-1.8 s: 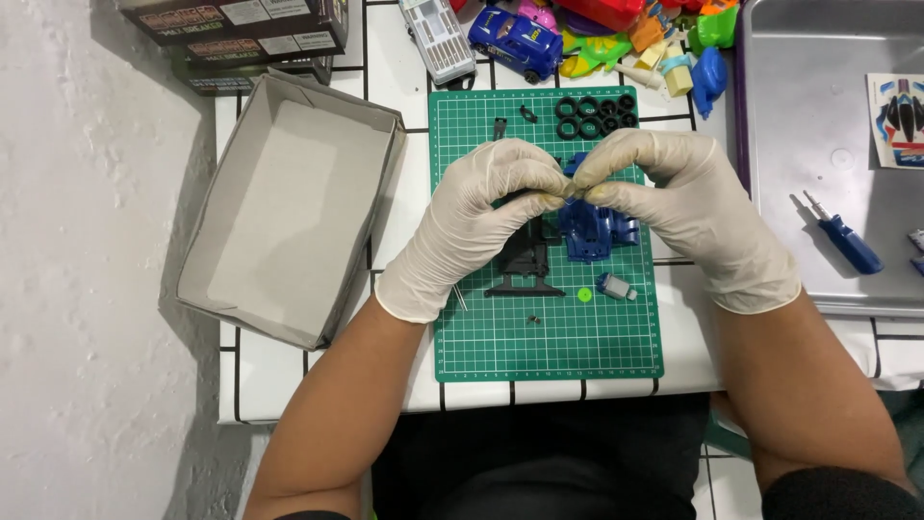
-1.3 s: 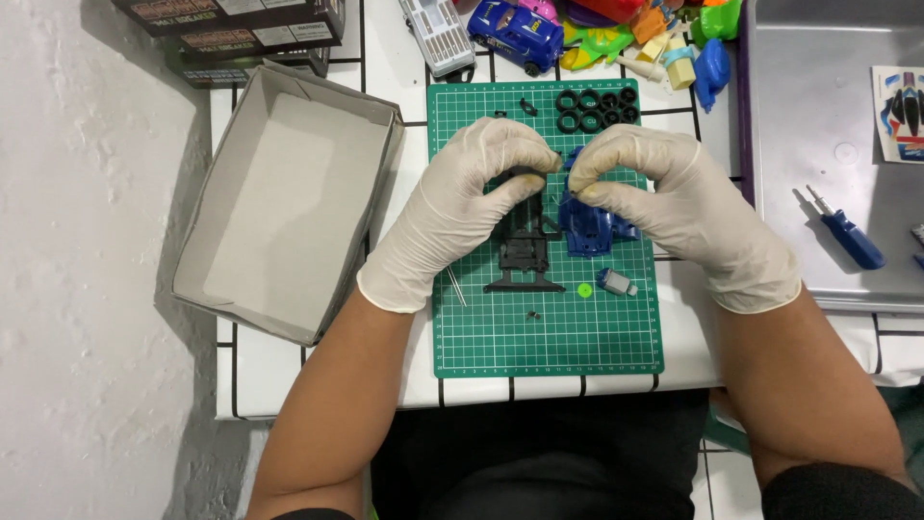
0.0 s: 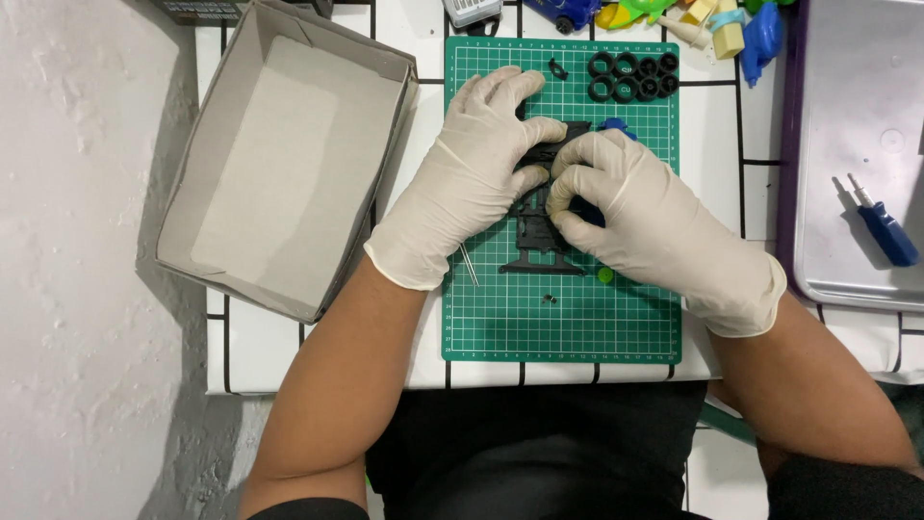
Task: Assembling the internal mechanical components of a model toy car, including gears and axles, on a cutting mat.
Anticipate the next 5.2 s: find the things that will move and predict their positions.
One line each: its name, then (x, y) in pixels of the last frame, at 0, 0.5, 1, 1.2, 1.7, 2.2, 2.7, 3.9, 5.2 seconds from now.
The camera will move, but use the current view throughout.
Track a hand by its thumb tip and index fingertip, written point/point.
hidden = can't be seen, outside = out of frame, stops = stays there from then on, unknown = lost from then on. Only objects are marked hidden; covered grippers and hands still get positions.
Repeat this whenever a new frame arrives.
black toy car chassis: (540, 205) (538, 203) (537, 204) (534, 203) (533, 204) (535, 203) (542, 196) (550, 170) (542, 178)
left hand: (541, 172)/(561, 133) (549, 168)/(562, 136) (540, 168)/(560, 138) (538, 168)/(562, 138) (538, 169)/(562, 141) (539, 170)/(562, 141) (542, 134)/(550, 113) (538, 112)/(537, 93) (536, 120)/(536, 106)
right hand: (553, 205)/(557, 211) (560, 205)/(562, 209) (554, 223)/(546, 214) (541, 234)/(546, 226) (539, 232)/(547, 224) (545, 245)/(548, 208) (545, 292)/(551, 194) (547, 257)/(555, 163) (561, 261)/(554, 180)

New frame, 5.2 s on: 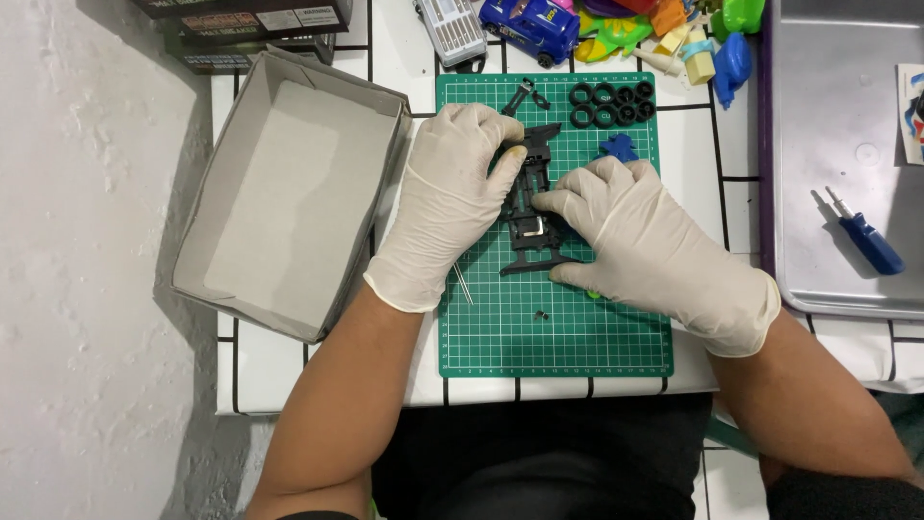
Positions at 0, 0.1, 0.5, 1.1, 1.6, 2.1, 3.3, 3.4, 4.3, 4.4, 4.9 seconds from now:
black toy car chassis: (528, 199) (529, 200) (530, 200) (551, 238) stops
tiny dark metal clip: (541, 313) (541, 313) (541, 313) (541, 313) (538, 312) (534, 311) hidden hidden (581, 179) stops
left hand: (520, 146)/(521, 133) (521, 147)/(522, 133) (519, 147)/(519, 133) (505, 129)/(506, 118) (503, 123)/(504, 113) (501, 123)/(504, 113) (581, 174)/(587, 158) (580, 166)/(584, 165) (574, 161)/(592, 136) (579, 168)/(593, 142) (591, 182)/(591, 165)
right hand: (552, 276)/(542, 200) (551, 276)/(542, 200) (551, 282)/(543, 201) (560, 255)/(548, 215) (547, 319)/(544, 310) (533, 313)/(535, 309) (597, 170)/(577, 175) (590, 163)/(576, 166) (579, 176)/(594, 165) stops

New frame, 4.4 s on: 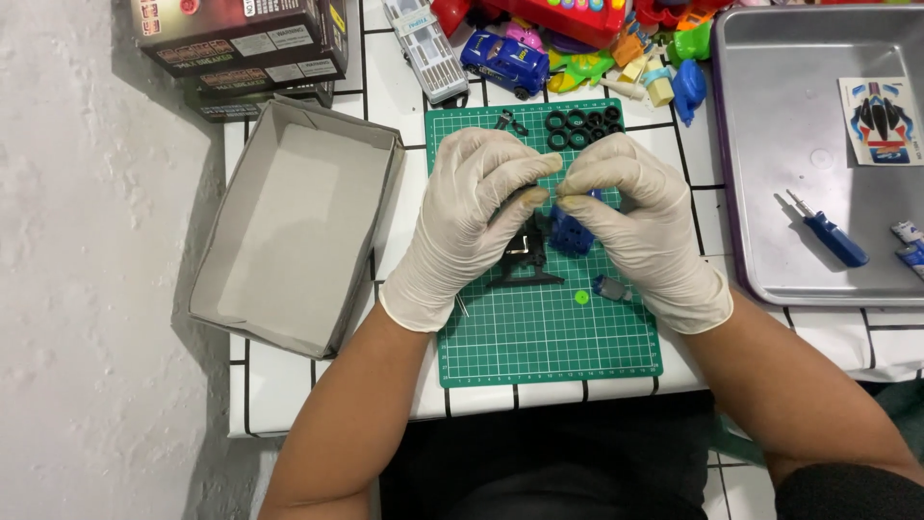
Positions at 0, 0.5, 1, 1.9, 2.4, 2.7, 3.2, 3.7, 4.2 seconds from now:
black toy car chassis: (525, 241) (525, 241) (525, 241) (525, 241) (506, 222) (499, 225) stops
tiny dark metal clip: (554, 198) (556, 198) (552, 196) (551, 205) (521, 241) (510, 245) (505, 240) hidden hidden
left hand: (546, 185)/(555, 162) (557, 196)/(556, 181) (550, 193)/(549, 185) (544, 191)/(543, 187) (506, 196)/(508, 174) stops
right hand: (555, 196)/(566, 186) (552, 199)/(566, 181) (549, 203)/(556, 191) (551, 207)/(551, 196) (521, 242)/(519, 238) (516, 244)/(517, 242) (512, 235)/(517, 231) (519, 222)/(512, 214) (511, 237)/(506, 228)

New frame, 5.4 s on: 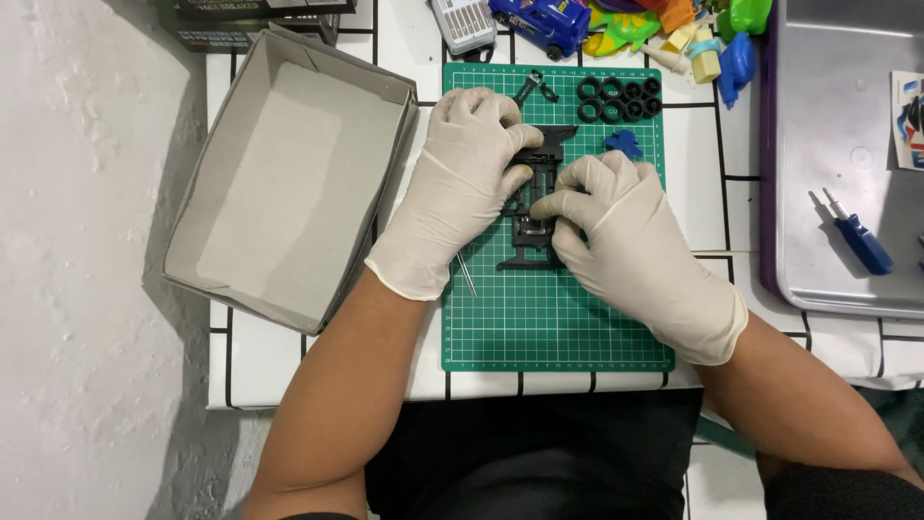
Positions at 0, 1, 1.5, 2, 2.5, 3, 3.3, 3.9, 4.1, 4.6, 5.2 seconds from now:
black toy car chassis: (534, 198) (554, 211) stops
left hand: (528, 174)/(535, 142) (591, 162)/(580, 154) (582, 163)/(597, 138) (559, 112)/(557, 62) (543, 121)/(551, 93) (542, 122)/(552, 98) (538, 123)/(548, 104) (540, 103)/(546, 60) (526, 83)/(528, 54) (516, 75)/(522, 56) (516, 85)/(524, 65)
right hand: (564, 218)/(540, 210) (587, 210)/(542, 193) (590, 217)/(548, 191) (741, 76)/(750, 89) (749, 74)/(756, 98) (724, 99)/(729, 127) (714, 100)/(721, 127) (698, 99)/(705, 125) (697, 100)/(704, 128) (706, 94)/(714, 118) (711, 100)/(719, 126)

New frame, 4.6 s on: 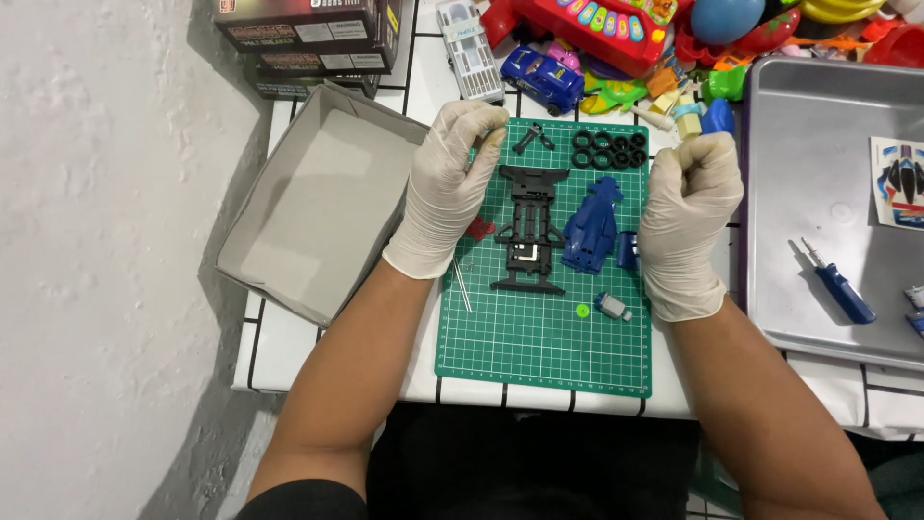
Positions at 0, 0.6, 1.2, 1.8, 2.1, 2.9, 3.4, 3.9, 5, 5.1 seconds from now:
small red roller: (487, 228) (487, 228) (487, 228) hidden hidden (542, 169) (578, 154) (563, 173) stops
left hand: (502, 126)/(505, 112) (500, 134)/(506, 119) (485, 187)/(479, 209) (489, 225)/(486, 227) (490, 222)/(488, 220) (547, 173)/(543, 159) (540, 214)/(545, 157) (536, 218)/(542, 161) (538, 218)/(542, 168) (539, 217)/(543, 169)
right hand: (672, 149)/(676, 168) (675, 154)/(678, 175) (668, 154)/(670, 174) (649, 157)/(654, 172) (626, 152)/(640, 164) (543, 179)/(542, 160) (577, 161)/(577, 140) (563, 179)/(561, 160) (561, 192)/(564, 172) (562, 193)/(566, 171)

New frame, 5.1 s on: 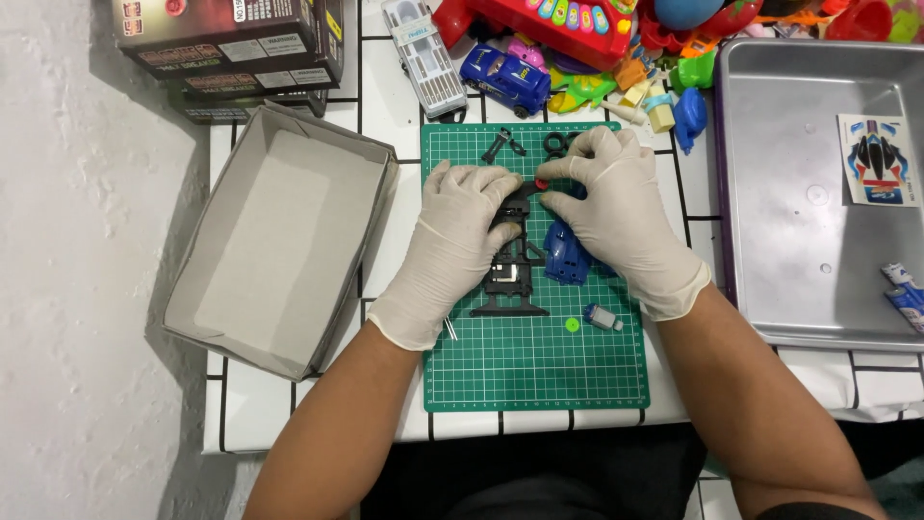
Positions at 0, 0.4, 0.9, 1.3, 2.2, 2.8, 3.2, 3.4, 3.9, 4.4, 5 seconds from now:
small red roller: hidden hidden hidden hidden (457, 255) (491, 204) (500, 209) (507, 199) (473, 187) stops
left hand: (520, 229)/(520, 178) (521, 230)/(521, 180) (520, 229)/(520, 179) (524, 228)/(522, 174) (439, 235)/(433, 240) (488, 209)/(490, 199) (497, 211)/(497, 197) (490, 214)/(481, 175) (492, 224)/(453, 153) stops
right hand: (543, 201)/(544, 178) (548, 189)/(548, 177) (556, 199)/(552, 182) (570, 191)/(564, 187) (601, 145)/(608, 163) (519, 200)/(541, 200) (502, 212)/(501, 198) (506, 203)/(508, 186) (482, 190)/(474, 170) (480, 190)/(474, 173) (482, 191)/(479, 179)

